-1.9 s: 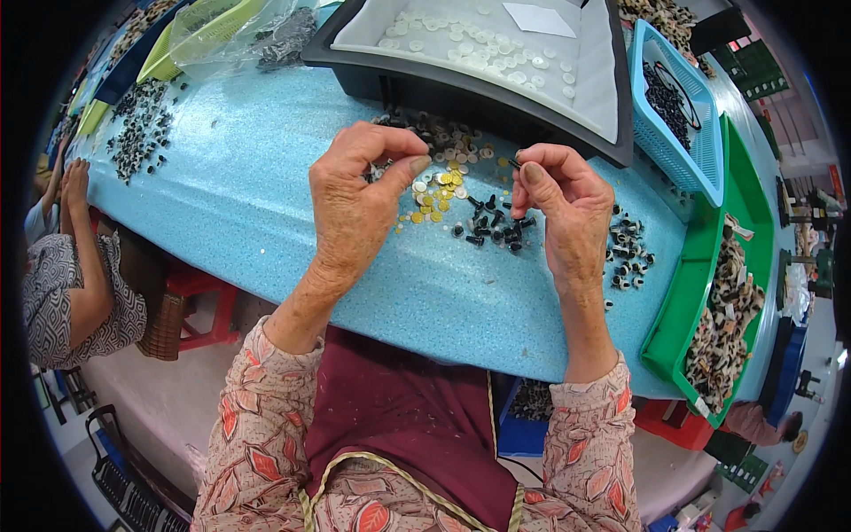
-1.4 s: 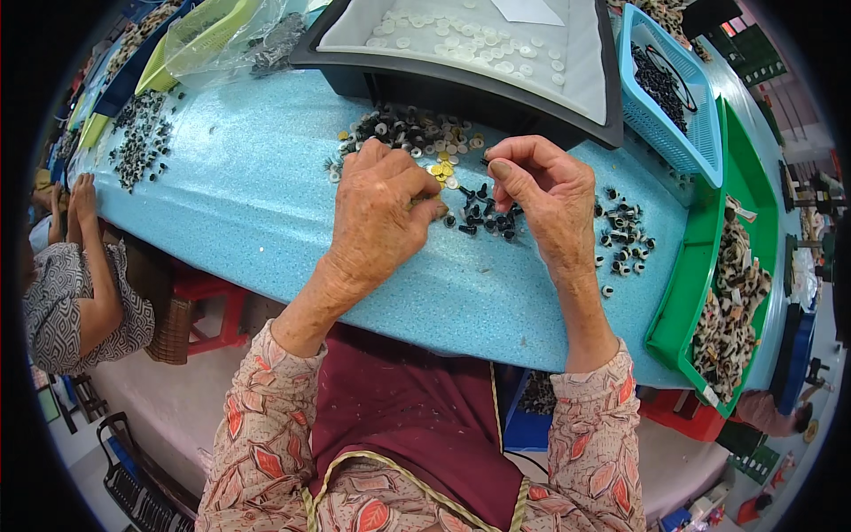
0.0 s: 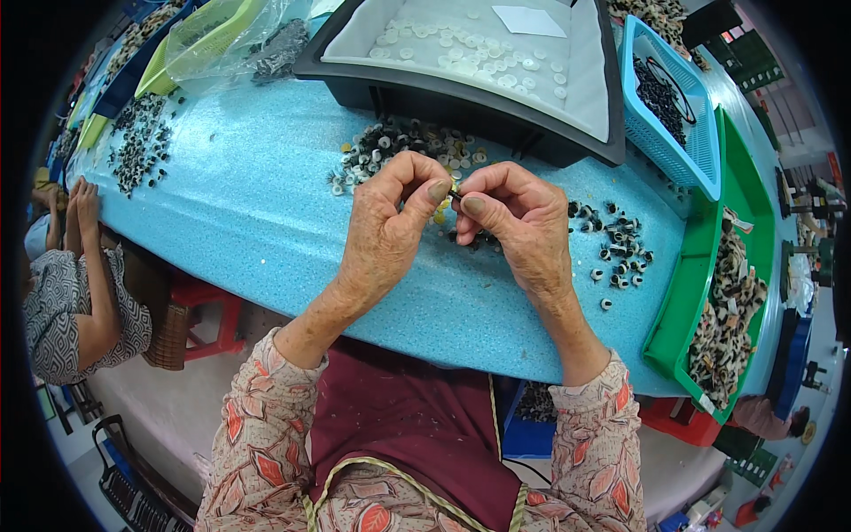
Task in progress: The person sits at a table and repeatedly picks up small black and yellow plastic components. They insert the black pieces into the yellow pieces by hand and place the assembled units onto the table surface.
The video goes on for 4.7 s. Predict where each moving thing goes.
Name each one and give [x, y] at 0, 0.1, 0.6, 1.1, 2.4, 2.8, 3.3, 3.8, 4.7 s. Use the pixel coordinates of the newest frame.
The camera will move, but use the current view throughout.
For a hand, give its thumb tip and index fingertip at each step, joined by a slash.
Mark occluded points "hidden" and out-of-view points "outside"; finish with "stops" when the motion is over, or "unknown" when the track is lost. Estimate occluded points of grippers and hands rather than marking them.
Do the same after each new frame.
small black plastic stud: [455, 196] [456, 195] [473, 185] [475, 182] [449, 213] [448, 205] [450, 201] [447, 202] [452, 211]
left hand: [447, 181]/[444, 193] [445, 180]/[441, 193] [431, 177]/[436, 165] [455, 248]/[440, 236] [438, 192]/[439, 198] [435, 184]/[442, 198] [435, 181]/[449, 196] [431, 185]/[440, 195] [449, 212]/[446, 202]
right hand: [465, 197]/[463, 193] [465, 195]/[464, 193] [483, 182]/[481, 179] [486, 183]/[483, 180] [457, 203]/[454, 204] [459, 201]/[451, 197] [463, 198]/[455, 194] [458, 201]/[455, 197] [458, 213]/[461, 205]

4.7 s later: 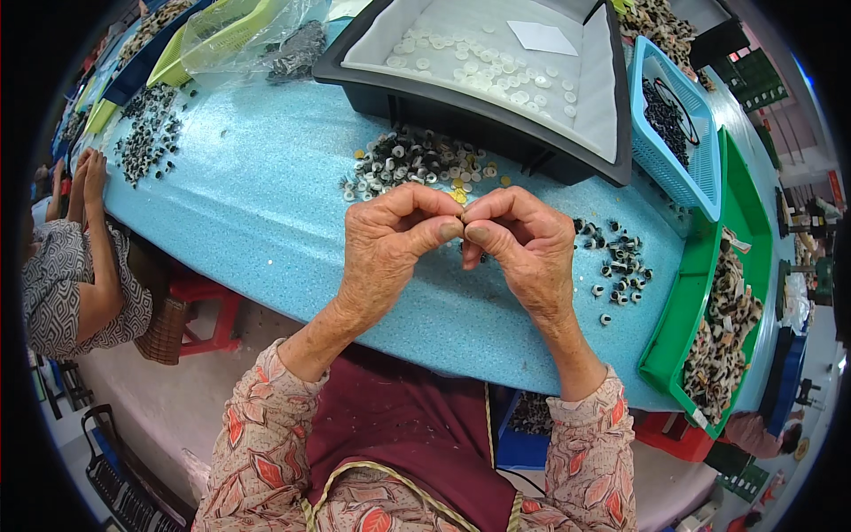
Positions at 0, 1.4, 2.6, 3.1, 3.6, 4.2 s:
small black plastic stud: [463, 222] [465, 228] [471, 217] [466, 220] [465, 218] [422, 247]
left hand: [460, 223]/[457, 213] [466, 227]/[455, 185] [395, 209]/[406, 197] [448, 207]/[443, 206] [441, 198]/[439, 171] [403, 172]/[388, 138]
right hand: [469, 224]/[471, 217] [472, 221]/[471, 195] [476, 221]/[473, 207] [466, 225]/[465, 208] [470, 225]/[456, 200] [427, 256]/[421, 254]

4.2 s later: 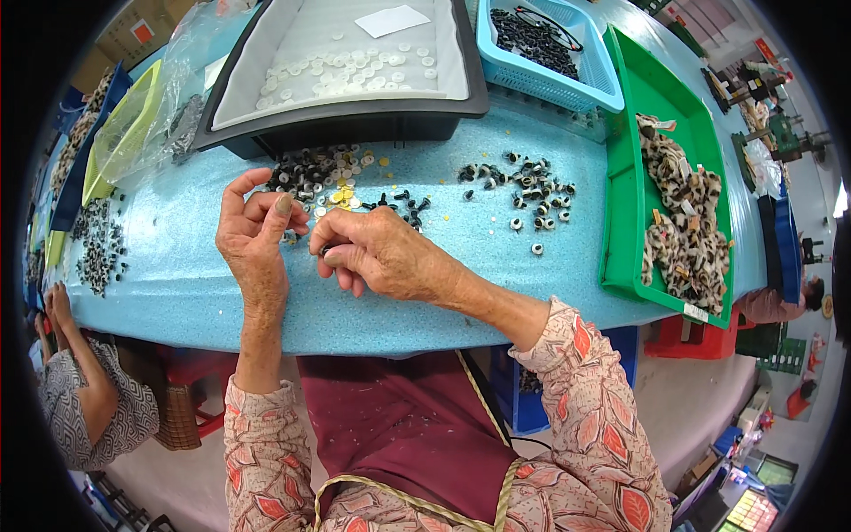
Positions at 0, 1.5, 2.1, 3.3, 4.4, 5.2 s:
small black plastic stud: hidden hidden [371, 169] [355, 189] [348, 205] [359, 202]
left hand: [286, 195]/[267, 172] [290, 191]/[286, 187] [324, 209]/[323, 200] [334, 188]/[338, 187] [355, 215]/[343, 197] [249, 188]/[240, 185]
right hand: [330, 256]/[325, 256] [475, 194]/[477, 185] [369, 174]/[377, 166] [362, 186]/[357, 181] [359, 208]/[349, 195] [364, 203]/[360, 192]

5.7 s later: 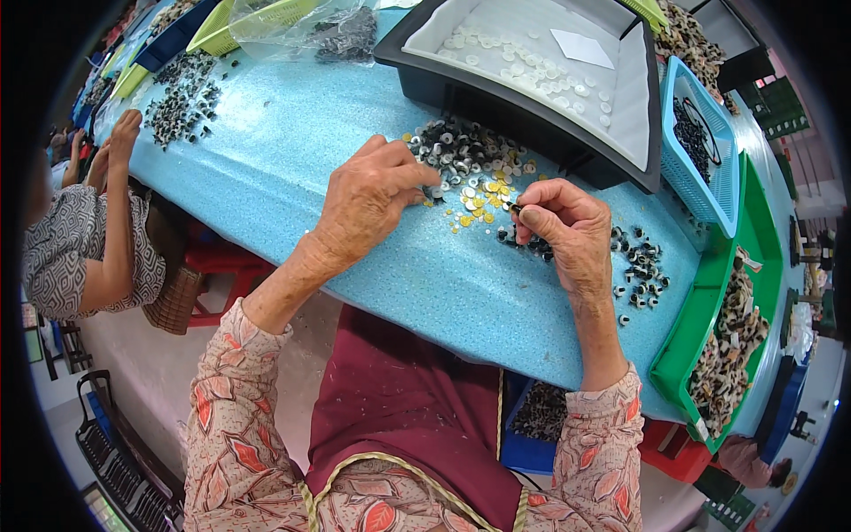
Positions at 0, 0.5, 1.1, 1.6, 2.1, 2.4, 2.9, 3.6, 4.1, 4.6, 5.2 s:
small black plastic stud: [513, 209] [503, 215] [502, 206] [468, 230] hidden hidden hidden hidden hidden hidden hidden
small black plastic stud: hidden hidden hidden hidden hidden hidden hidden [502, 191] [516, 194] [492, 201] [504, 209]
small black and white cap: [433, 193] [490, 195] hidden hidden hidden hidden hidden hidden hidden hidden hidden
left hand: [412, 191]/[424, 179] [484, 193]/[477, 190] [475, 173]/[477, 148] [451, 153]/[444, 126] [462, 161]/[454, 139] [458, 164]/[452, 145] [438, 174]/[439, 167] [442, 200]/[446, 194] [465, 218]/[464, 204] [484, 204]/[480, 198] [492, 208]/[495, 198]
right hand: [519, 210]/[522, 203] [507, 217]/[509, 201] [505, 213]/[495, 191] [471, 235]/[470, 231] [611, 244]/[616, 237] [597, 231]/[597, 225] [599, 225]/[601, 218] [510, 192]/[502, 185] [522, 198]/[515, 192] [494, 212]/[499, 207] [502, 213]/[504, 216]

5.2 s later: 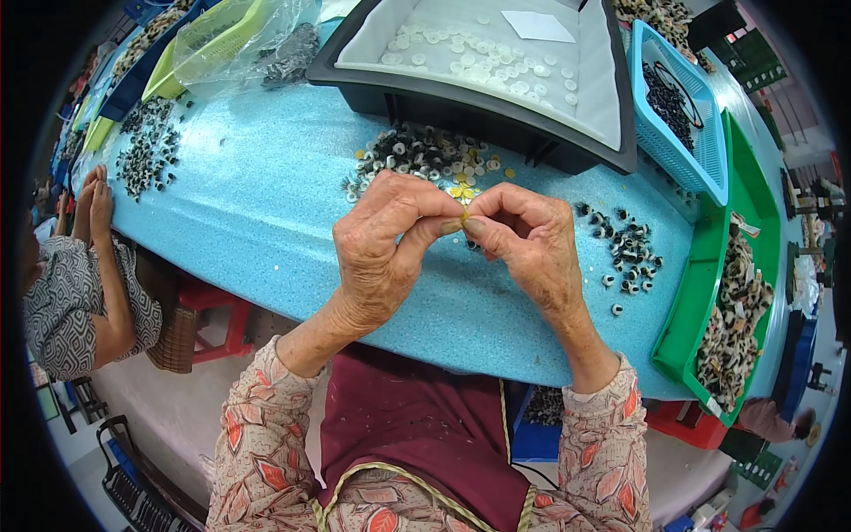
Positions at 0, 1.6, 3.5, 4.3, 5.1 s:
small white washer: hidden hidden [460, 226] [445, 268] [445, 268]
left hand: [453, 218]/[453, 208] [457, 217]/[452, 206] [447, 224]/[445, 217] [434, 198]/[438, 198] [446, 217]/[449, 210]
right hand: [465, 222]/[468, 224] [470, 219]/[473, 216] [476, 201]/[466, 218] [483, 210]/[477, 195] [470, 221]/[469, 205]

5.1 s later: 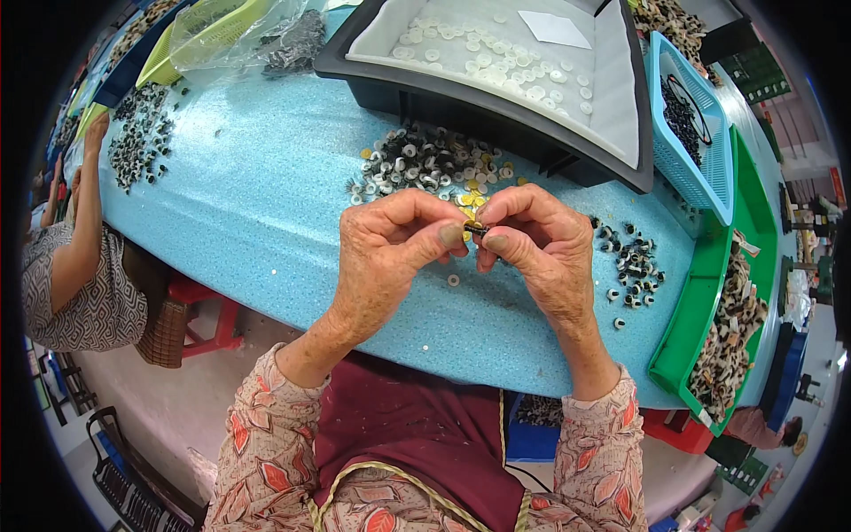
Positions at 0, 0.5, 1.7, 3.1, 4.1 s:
small black plastic stud: [476, 229] [469, 255] [478, 225] [560, 186] [504, 240]
left hand: [459, 228]/[461, 220] [469, 268]/[449, 250] [440, 216]/[447, 210] [408, 168]/[388, 134] [372, 150]/[368, 143]
right hand: [485, 234]/[484, 217] [471, 265]/[461, 247] [483, 225]/[481, 206] [567, 184]/[546, 168] [512, 251]/[514, 239]

